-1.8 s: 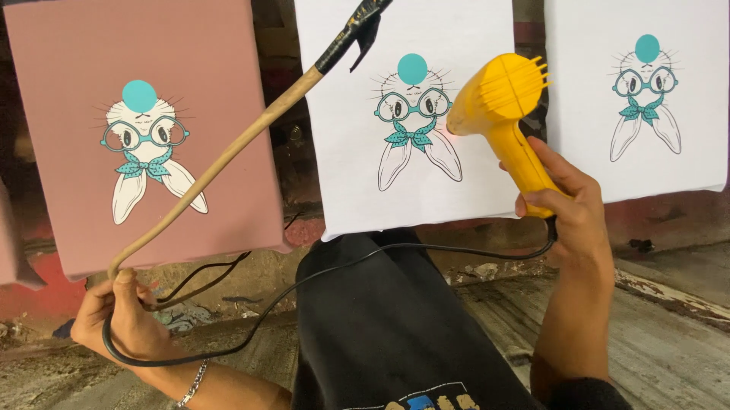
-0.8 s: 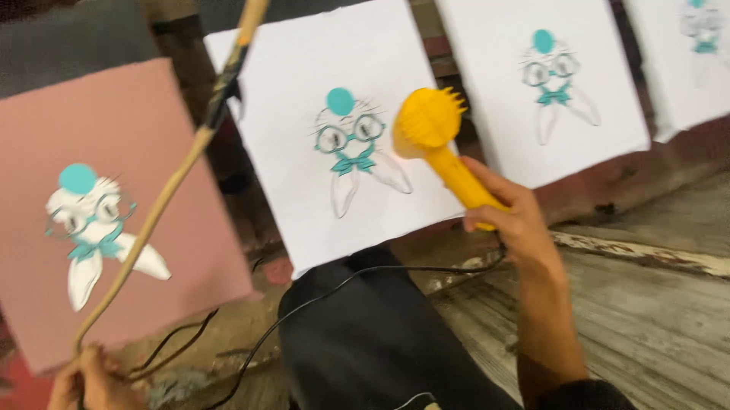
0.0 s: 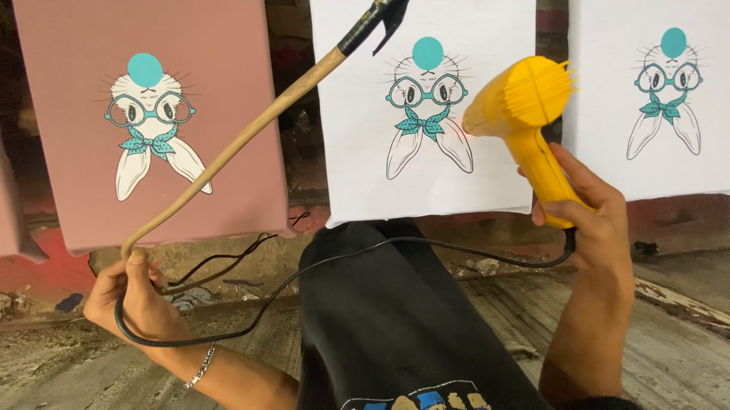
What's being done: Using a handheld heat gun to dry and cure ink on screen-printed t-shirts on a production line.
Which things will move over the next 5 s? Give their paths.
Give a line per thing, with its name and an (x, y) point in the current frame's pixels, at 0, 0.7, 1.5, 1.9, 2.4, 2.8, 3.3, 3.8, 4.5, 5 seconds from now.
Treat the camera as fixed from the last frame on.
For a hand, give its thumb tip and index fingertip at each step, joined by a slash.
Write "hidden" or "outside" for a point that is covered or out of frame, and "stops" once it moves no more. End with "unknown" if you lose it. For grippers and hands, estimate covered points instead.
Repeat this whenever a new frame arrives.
yellow heat gun: (525, 120) (483, 141) (544, 154) (557, 172) (466, 156) (432, 187) (445, 136) (269, 102) outside outside
beige and black power cable: (222, 159) (219, 155) (233, 179) (242, 184) (219, 183) (187, 170) (160, 154) (117, 198) outside outside
left hand: (138, 249)/(146, 260) (140, 247)/(149, 256) (171, 280)/(182, 294) (180, 284)/(190, 298) (134, 293)/(145, 304) (76, 276)/(86, 286) (30, 252)/(36, 256) outside outside outside
right hand: (546, 209)/(546, 148) (523, 220)/(513, 161) (576, 237)/(570, 177) (594, 253)/(583, 192) (510, 233)/(496, 173) (483, 256)/(462, 199) (471, 226)/(471, 161) (317, 203)/(309, 122) (18, 144)/outside (14, 143)/(5, 106)

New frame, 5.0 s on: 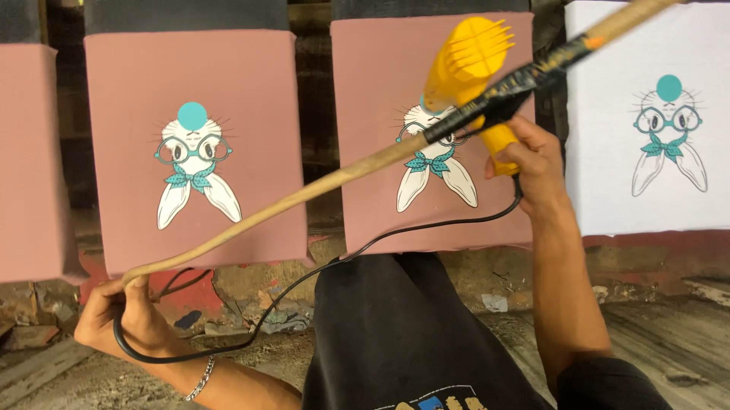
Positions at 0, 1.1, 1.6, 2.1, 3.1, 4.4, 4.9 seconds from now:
yellow heat gun: (474, 80) (477, 74) (498, 78) (487, 89) (511, 90) (526, 124) (442, 134)
beige and black power cable: (279, 205) (277, 179) (263, 177) (250, 175) (290, 201) (290, 177) (290, 195)
left hand: (137, 267)/(141, 281) (147, 248)/(146, 257) unknown
right hand: (499, 156)/(483, 128) (501, 154)/(489, 113) (504, 154)/(502, 108) (506, 165)/(495, 123) (523, 172)/(517, 132) (543, 206)/(536, 167) (485, 207)/(468, 172)

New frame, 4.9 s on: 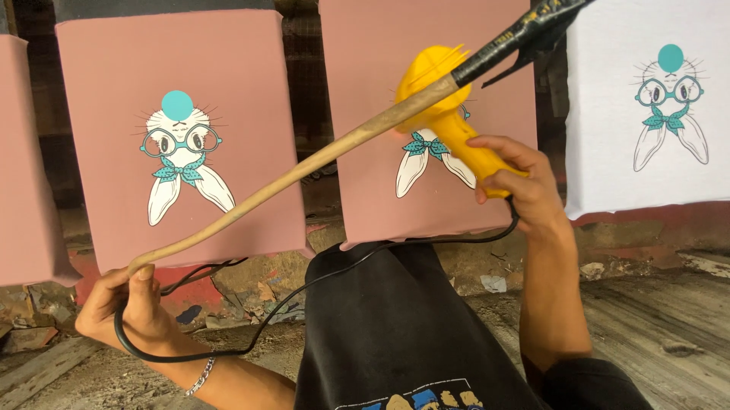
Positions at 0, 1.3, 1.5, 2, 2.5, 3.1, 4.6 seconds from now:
yellow heat gun: (443, 107) (534, 106) (510, 113) (481, 123) (465, 136) (513, 140) (448, 144)
beige and black power cable: (285, 180) (293, 171) (291, 163) (292, 163) (285, 156) (291, 155) (285, 177)
left hand: (143, 264)/(141, 266) (152, 255)/(152, 261) (155, 253)/(151, 257) (153, 256)/(150, 261) (154, 248)/(152, 253) (158, 250)/(157, 255) (154, 265)/(150, 267)
right hand: (490, 182)/(471, 146) (554, 191)/(544, 151) (532, 200)/(524, 160) (513, 204)/(503, 164) (503, 217)/(488, 179) (539, 224)/(530, 185) (499, 222)/(477, 187)

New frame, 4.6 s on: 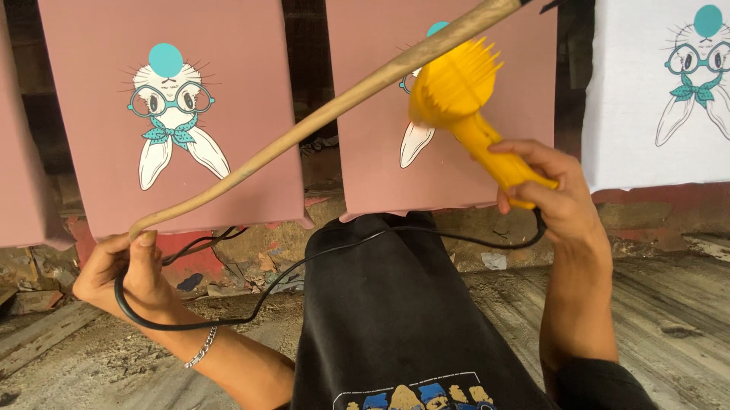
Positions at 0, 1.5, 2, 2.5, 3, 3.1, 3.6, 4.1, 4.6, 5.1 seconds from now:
yellow heat gun: (463, 107) (544, 169) (526, 83) (555, 108) (536, 60) (527, 57) (462, 72) (478, 117) (545, 197) (528, 205)
beige and black power cable: (285, 141) (270, 119) (280, 120) (287, 133) (272, 170) (262, 170) (237, 161) (198, 124) (168, 138) (171, 143)
left hand: (146, 230)/(142, 232) (149, 212)/(151, 222) (150, 219)/(150, 228) (149, 225)/(143, 232) (86, 275)/(91, 271) (81, 276)/(84, 271) (61, 233)/(59, 258) (39, 205)/(37, 231) (72, 200)/(61, 222) (70, 206)/(55, 232)
right hand: (514, 195)/(492, 156) (597, 258)/(574, 214) (566, 178)/(551, 133) (598, 206)/(582, 159) (592, 170)/(592, 115) (590, 166)/(590, 118) (498, 191)/(504, 128) (490, 216)/(504, 146) (561, 202)/(541, 182) (558, 204)/(522, 188)

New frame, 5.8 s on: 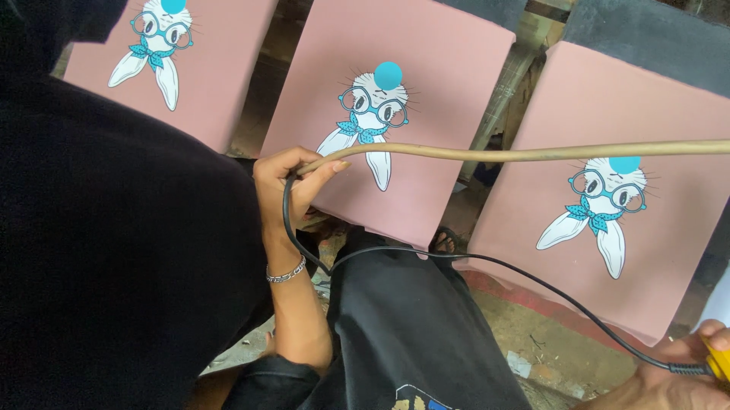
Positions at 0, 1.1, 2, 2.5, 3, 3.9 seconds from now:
yellow heat gun: (720, 362) (724, 358) (466, 90) (365, 26) (419, 49) (400, 44)
beige and black power cable: (468, 155) (453, 179) (324, 174) (264, 142) (251, 204) (230, 131)
left hand: (346, 163)/(327, 173) (330, 176)/(302, 187) (181, 146)/(157, 155) (105, 95)/(81, 108) (61, 142)/(45, 141) outside
right hand: outside/(723, 347) outside/(725, 338) (474, 176)/(475, 146) (367, 116)/(361, 92) (407, 137)/(404, 110) (381, 141)/(390, 108)

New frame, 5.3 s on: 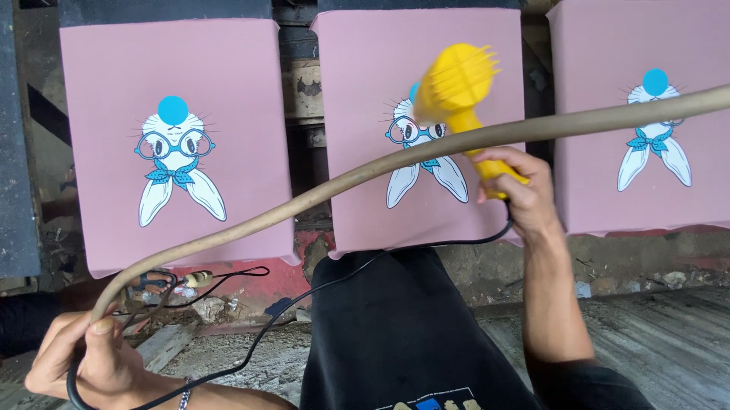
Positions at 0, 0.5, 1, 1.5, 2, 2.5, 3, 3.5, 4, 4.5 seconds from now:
yellow heat gun: (461, 105) (500, 109) (438, 127) (510, 134) (426, 100) (504, 120) (440, 138) (474, 153) (476, 157) (439, 148)
beige and black power cable: (317, 196) (317, 190) (314, 186) (313, 171) stops
left hand: (107, 318)/(110, 307) (109, 307)/(115, 302) (115, 304)/(119, 296) (122, 287)/(124, 279) (122, 290)/(122, 282) (124, 282)/(122, 273) (123, 288)/(124, 277) (129, 286)/(127, 276) (133, 289)/(132, 278) (133, 288)/(132, 280)
right hand: (490, 185)/(476, 164) (521, 196)/(508, 173) (483, 211)/(463, 190) (532, 219)/(518, 193) (464, 179)/(447, 159) (530, 205)/(515, 178) (489, 220)/(466, 198) (509, 237)/(491, 210) (514, 240)/(494, 216) (486, 234)/(462, 212)

